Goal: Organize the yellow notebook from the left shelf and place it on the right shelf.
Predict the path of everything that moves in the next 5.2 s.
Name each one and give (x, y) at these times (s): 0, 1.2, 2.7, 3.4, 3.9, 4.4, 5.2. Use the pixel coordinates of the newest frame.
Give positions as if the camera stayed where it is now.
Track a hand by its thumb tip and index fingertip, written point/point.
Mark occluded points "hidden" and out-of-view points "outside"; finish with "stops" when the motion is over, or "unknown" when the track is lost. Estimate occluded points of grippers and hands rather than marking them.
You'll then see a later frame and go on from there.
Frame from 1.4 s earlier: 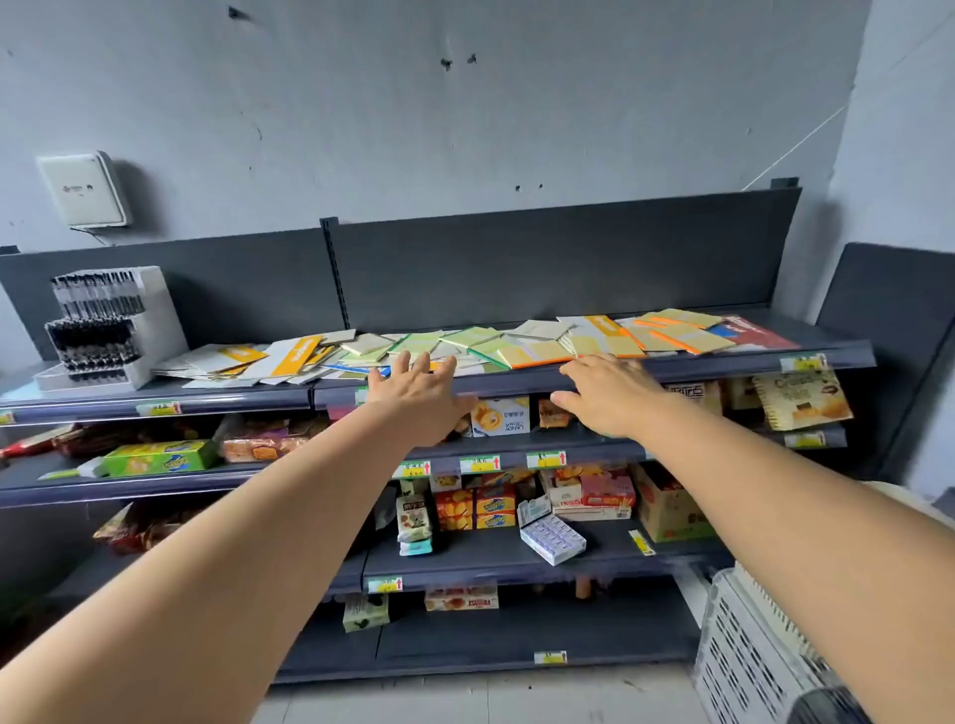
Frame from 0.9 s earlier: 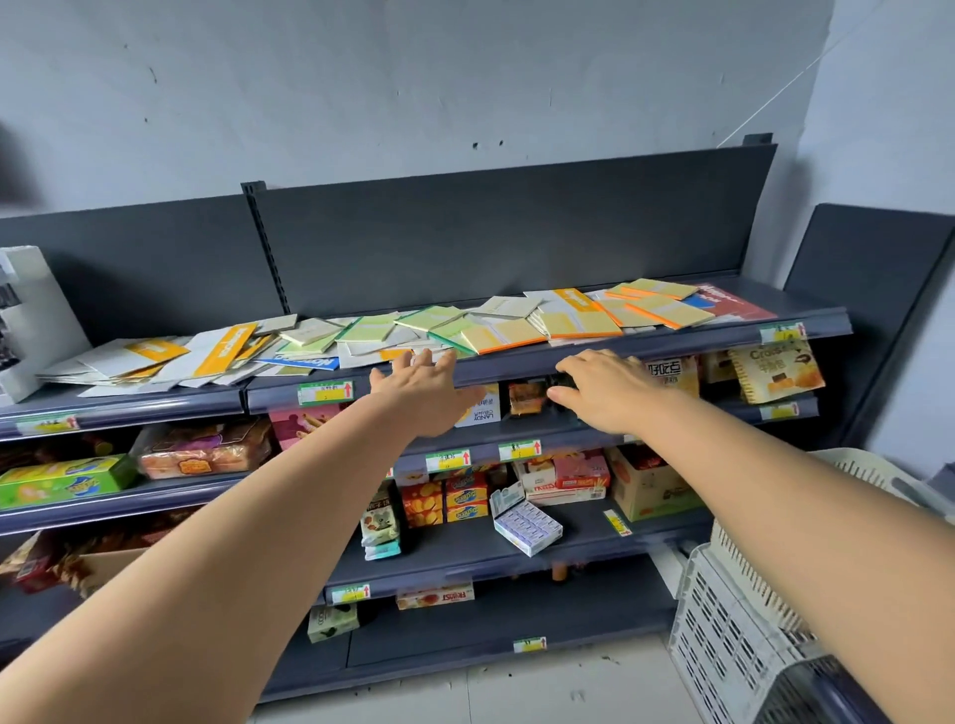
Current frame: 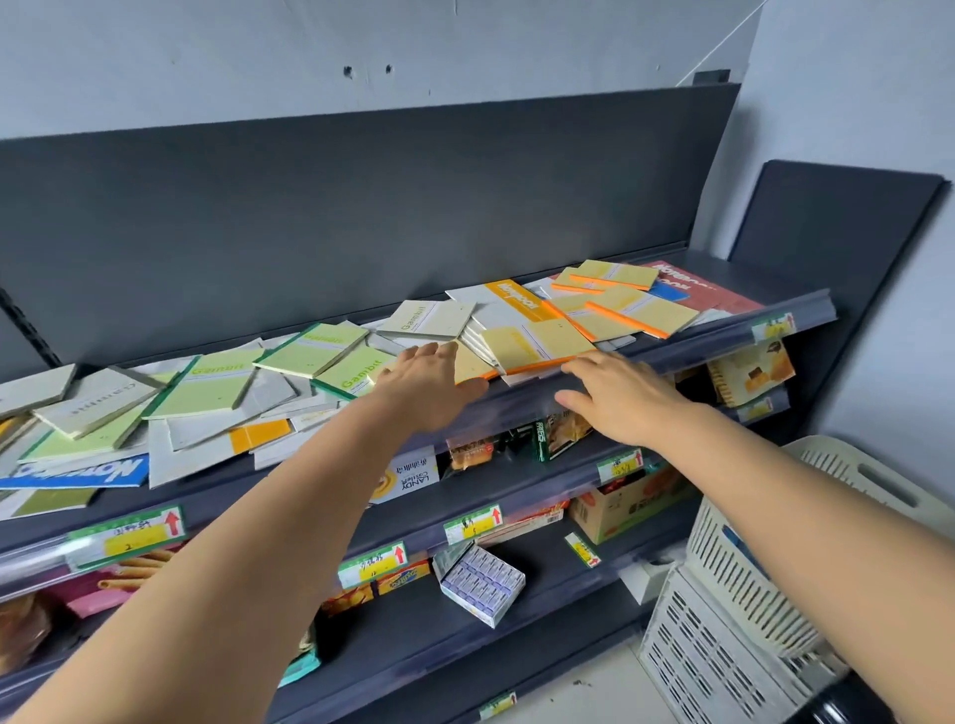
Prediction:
yellow Gambit notebook: (537, 345) (546, 343) (452, 337) (546, 308) stops
left hand: (484, 376)/(453, 336) (469, 332)/(446, 321) (374, 345)/(350, 353) (501, 310)/(487, 306) (569, 308)/(562, 304) (563, 303)/(559, 297) (595, 306)/(583, 304)
right hand: (555, 388)/(561, 359) (537, 345)/(521, 315) (430, 327)/(426, 323) (582, 297)/(574, 295) (632, 310)/(648, 300) (656, 278)/(652, 273) (615, 316)/(622, 296)

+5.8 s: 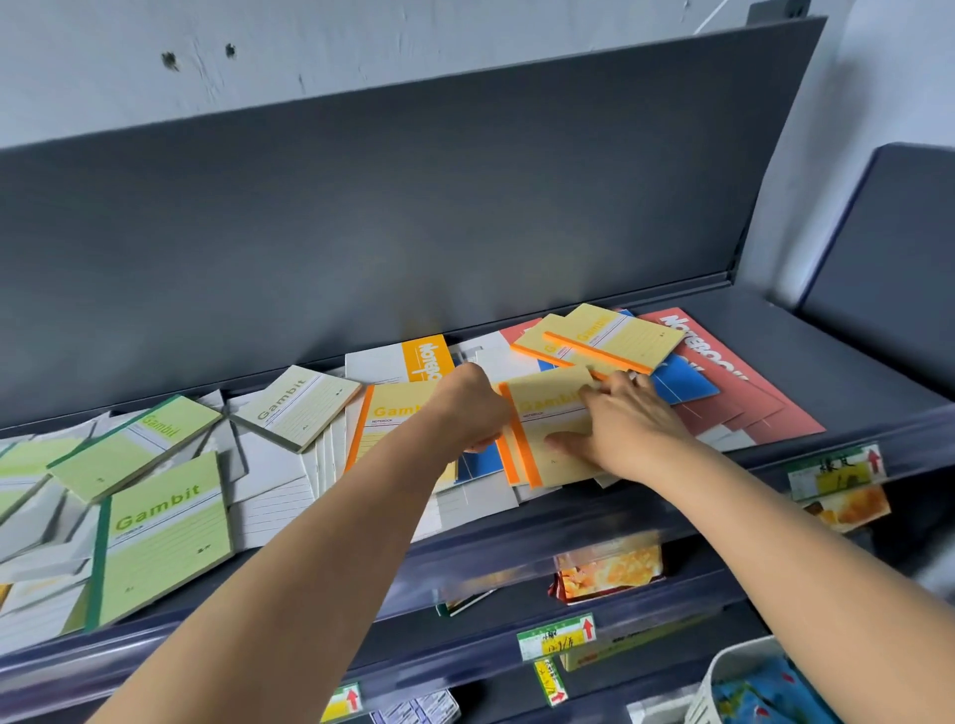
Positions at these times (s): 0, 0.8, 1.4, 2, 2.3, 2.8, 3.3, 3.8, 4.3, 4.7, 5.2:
yellow Gambit notebook: (560, 427) (421, 420) (422, 413) (422, 413) (422, 413) (422, 413) hidden hidden hidden hidden hidden
stack of yellow Gambit notebooks: (609, 337) (609, 337) (598, 340) (597, 341) (596, 335) (445, 409) (428, 422) (427, 422) (439, 412) (518, 395) outside
left hand: (503, 407)/(495, 406) (372, 396)/(351, 407) (548, 370)/(544, 367) (566, 340)/(557, 337) (597, 331)/(565, 327) (406, 378)/(404, 374) (361, 399)/(352, 407) (347, 410)/(355, 415) (432, 400)/(395, 397) (501, 380)/(473, 360) outside
right hand: (540, 432)/(579, 395) (465, 423)/(464, 401) (650, 365)/(626, 340) (638, 368)/(611, 353) (629, 364)/(613, 337) (473, 404)/(468, 371) (433, 436)/(445, 389) (436, 435)/(445, 387) (450, 444)/(462, 392) (553, 391)/(559, 370) outside

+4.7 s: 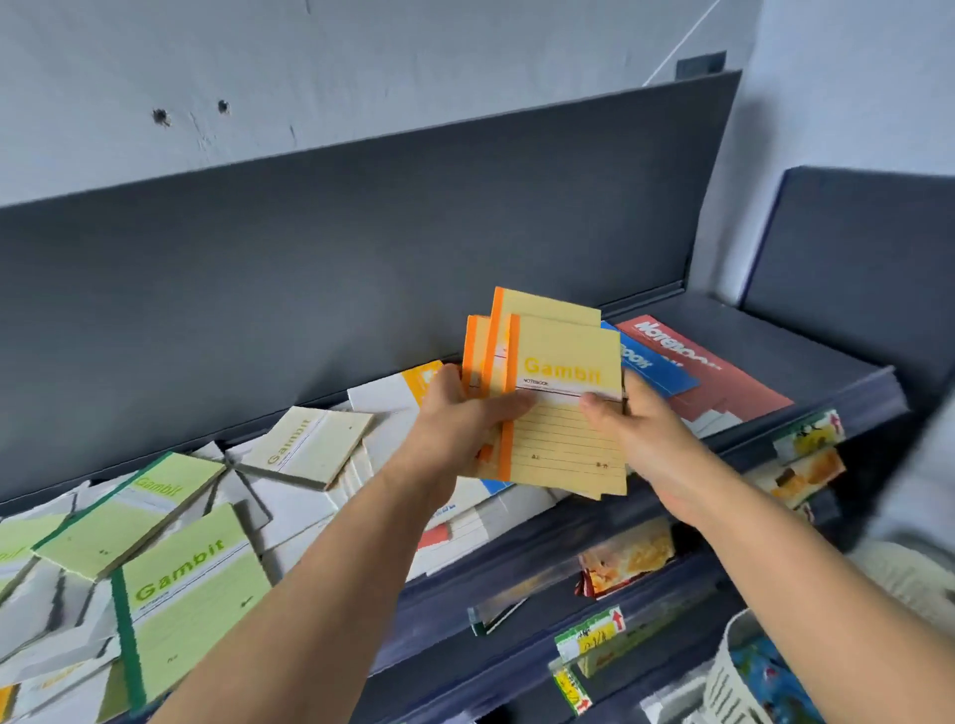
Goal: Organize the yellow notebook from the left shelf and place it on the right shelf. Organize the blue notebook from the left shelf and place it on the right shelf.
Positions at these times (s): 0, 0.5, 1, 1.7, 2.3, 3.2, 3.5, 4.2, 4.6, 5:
stack of yellow Gambit notebooks: (552, 400) outside outside outside outside hidden hidden hidden hidden hidden
blue and white notebook: (651, 366) (651, 366) (651, 366) (651, 366) (651, 366) (651, 366) (606, 359) (626, 374) (613, 365) (545, 377)
left hand: (536, 388)/(502, 375) outside outside outside (764, 541)/(742, 498) (492, 412)/(489, 393) (512, 399)/(503, 377) (577, 407)/(528, 374) (514, 358)/(523, 363) (506, 375)/(508, 361)
right hand: (576, 394)/(575, 376) outside outside outside outside (600, 404)/(590, 387) (587, 390)/(579, 396) (642, 382)/(662, 336) (646, 351)/(640, 343) (557, 377)/(569, 357)

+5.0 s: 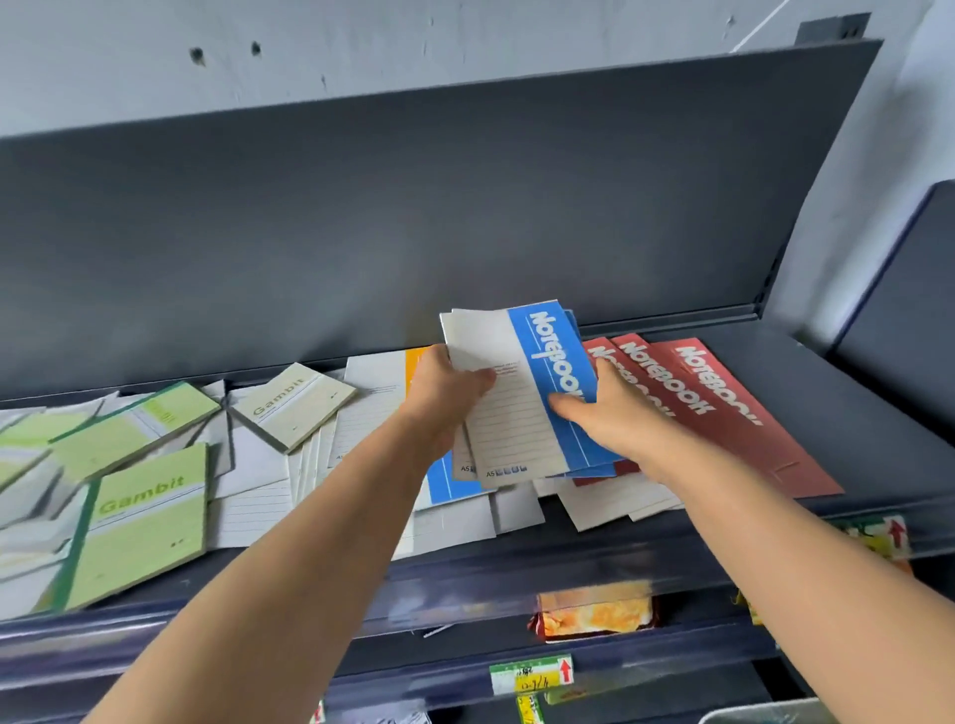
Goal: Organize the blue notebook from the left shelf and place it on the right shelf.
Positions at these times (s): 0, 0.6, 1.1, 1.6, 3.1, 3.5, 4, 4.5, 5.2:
blue and white notebook: (525, 391) (538, 416) (522, 411) (522, 411) (522, 411) (522, 411) (522, 411) (522, 411) hidden
blue and white notebook: (445, 481) (445, 481) (445, 481) (431, 450) (389, 439) (384, 441) (468, 410) (438, 421) (524, 398)
blue and white notebook stack: hidden hidden hidden hidden hidden hidden (343, 431) (341, 404) (397, 408)
orange and white notebook: (378, 391) (402, 403) (362, 406) (368, 403) (238, 422) (195, 433) (218, 437) stops
left hand: (489, 379)/(491, 365) (453, 452)/(394, 417) (366, 450)/(330, 450) (387, 452)/(378, 417) (183, 444)/(174, 424) (302, 444)/(291, 442) (339, 446)/(328, 429) (332, 442)/(302, 421) (433, 438)/(346, 413)
right hand: (545, 393)/(573, 372) (565, 416)/(560, 373) (387, 478)/(441, 428) (457, 434)/(476, 433) (393, 437)/(428, 407) (394, 441)/(425, 420) (511, 390)/(521, 364) (479, 405)/(483, 392) (576, 390)/(573, 367)

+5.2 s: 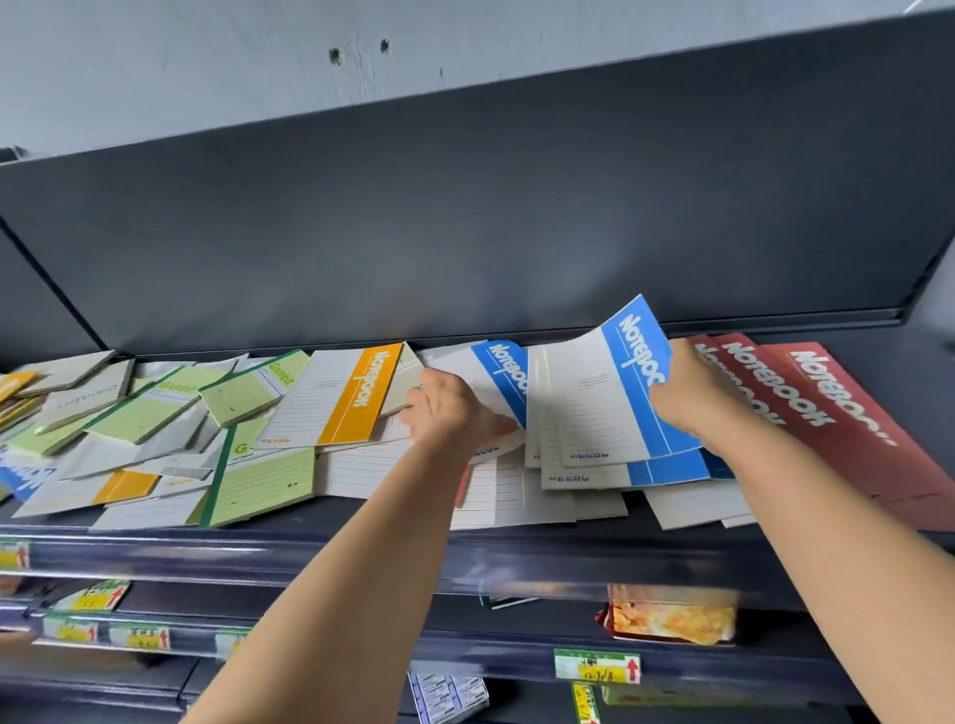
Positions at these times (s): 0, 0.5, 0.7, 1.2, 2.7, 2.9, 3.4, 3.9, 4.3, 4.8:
blue and white notebook: (612, 391) (639, 417) (688, 436) hidden hidden hidden hidden hidden hidden hidden
blue and white notebook stack: (485, 388) (536, 300) (610, 400) (622, 406) (716, 344) (709, 339) (917, 717) hidden hidden hidden
left hand: (518, 420)/(437, 388) (513, 290)/(507, 295) (561, 382)/(546, 378) (588, 415)/(554, 392) (660, 315)/(647, 338) (645, 298)/(639, 311) (827, 558)/(822, 566) unknown
right hand: (670, 386)/(668, 363) (684, 396)/(688, 404) (747, 395)/(724, 402) (660, 400)/(680, 385) (762, 349)/(762, 328) (762, 349)/(757, 324) outside unknown

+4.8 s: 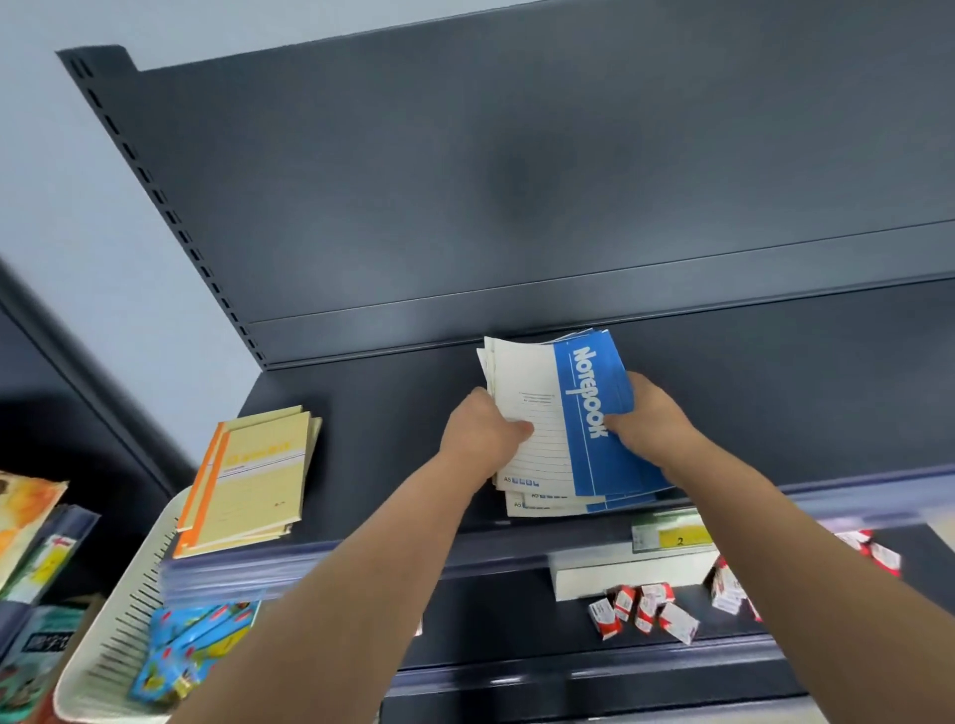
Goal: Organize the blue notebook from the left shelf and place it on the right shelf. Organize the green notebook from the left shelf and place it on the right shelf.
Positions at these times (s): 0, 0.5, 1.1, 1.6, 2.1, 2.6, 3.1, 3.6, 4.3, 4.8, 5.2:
blue and white notebook stack: (567, 421) (577, 430) (548, 415) hidden hidden hidden hidden hidden hidden hidden hidden
left hand: (531, 424)/(512, 410) (545, 432)/(512, 411) (214, 473)/(197, 451) outside outside outside unknown
right hand: (601, 410)/(604, 389) (620, 425)/(628, 398) (311, 440)/(305, 420) outside outside outside unknown

